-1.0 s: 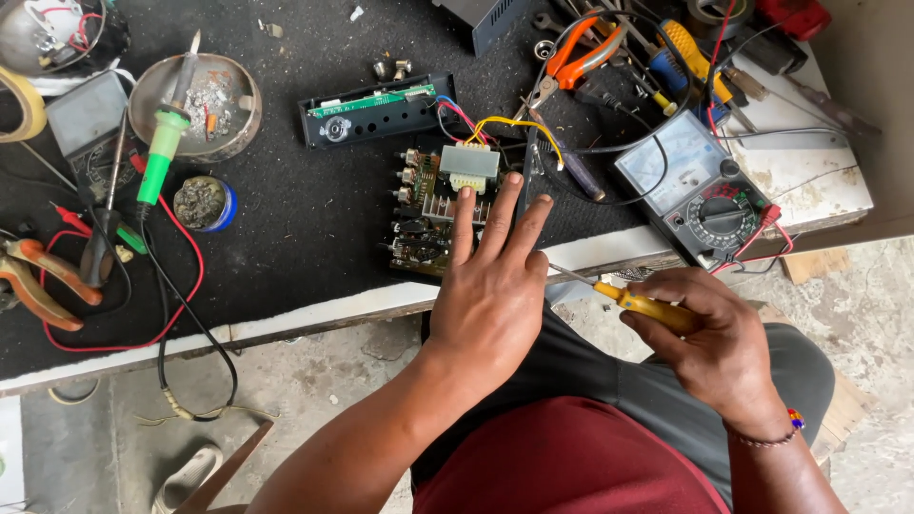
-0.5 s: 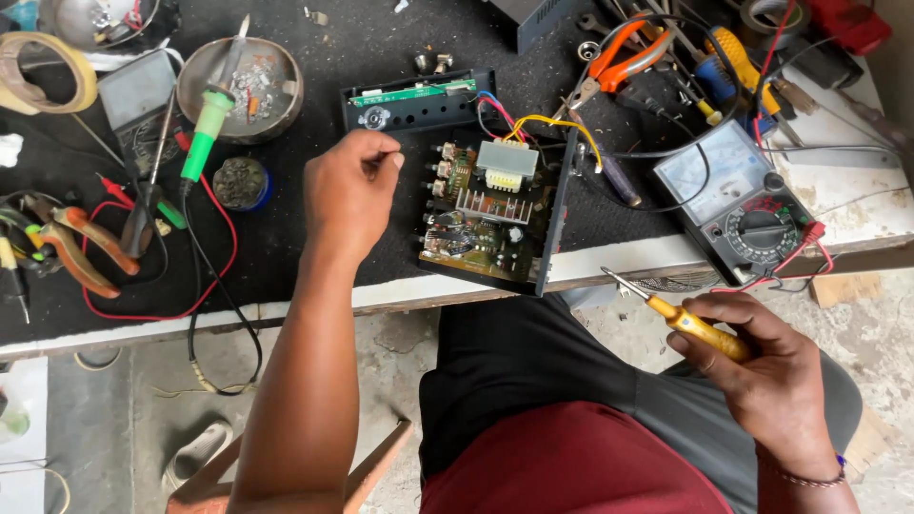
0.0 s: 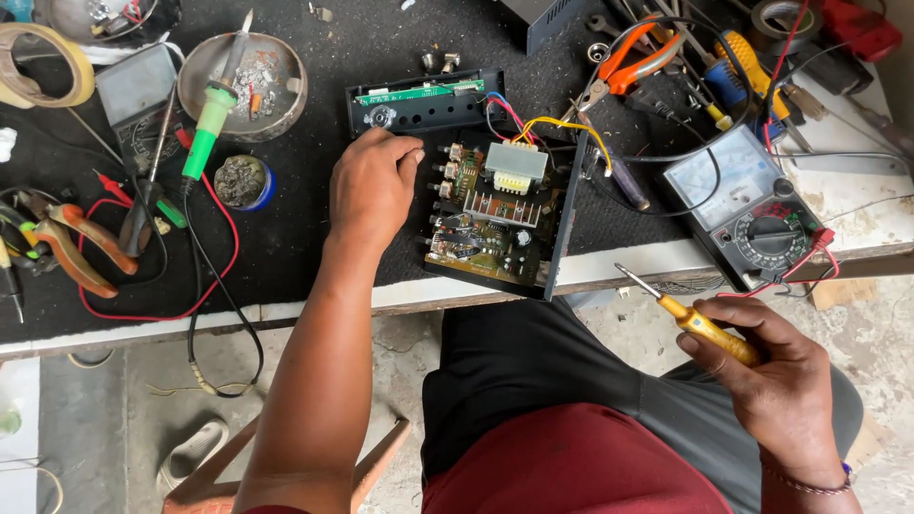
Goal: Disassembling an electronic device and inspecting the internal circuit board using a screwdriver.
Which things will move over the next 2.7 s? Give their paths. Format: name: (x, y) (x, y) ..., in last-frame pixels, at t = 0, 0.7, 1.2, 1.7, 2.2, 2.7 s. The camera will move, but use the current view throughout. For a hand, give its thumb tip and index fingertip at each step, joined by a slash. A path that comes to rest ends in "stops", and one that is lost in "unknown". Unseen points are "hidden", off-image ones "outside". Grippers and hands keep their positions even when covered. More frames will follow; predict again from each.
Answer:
yellow-handled screwdriver: (687, 317) (689, 308) (656, 320) (618, 316) stops
left hand: (415, 152)/(418, 143) (587, 284)/(551, 219) (548, 282)/(543, 233) (551, 283)/(535, 247) (547, 285)/(528, 259) (551, 279)/(528, 284)
right hand: (687, 347)/(704, 314) (694, 334)/(699, 307) (664, 345)/(665, 317) (622, 333)/(625, 309) (616, 335)/(617, 309) (623, 340)/(624, 316)

